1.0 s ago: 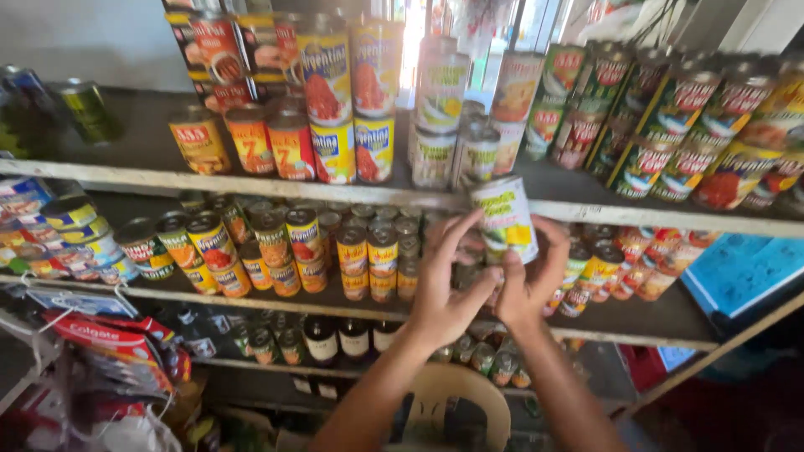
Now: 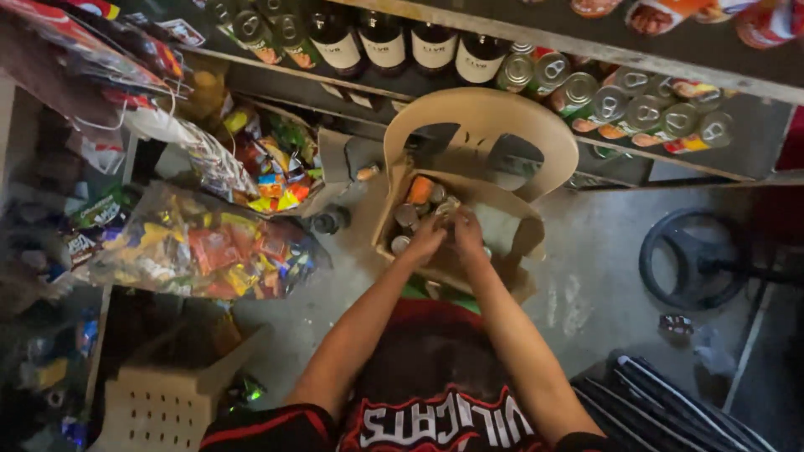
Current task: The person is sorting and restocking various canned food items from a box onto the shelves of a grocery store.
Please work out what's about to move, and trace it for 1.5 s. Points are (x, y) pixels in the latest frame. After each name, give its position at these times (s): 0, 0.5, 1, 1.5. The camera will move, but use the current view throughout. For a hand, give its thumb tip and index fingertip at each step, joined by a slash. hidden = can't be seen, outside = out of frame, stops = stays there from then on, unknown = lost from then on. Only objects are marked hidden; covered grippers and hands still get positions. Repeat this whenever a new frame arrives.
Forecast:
small food can: hidden (429, 228) (425, 234) (505, 95)
left hand: (446, 227)/(448, 209) (432, 235)/(433, 226) (432, 216)/(439, 216) (523, 94)/(524, 71)
right hand: (454, 210)/(455, 205) (424, 224)/(423, 219) (426, 232)/(418, 218) (517, 80)/(526, 46)

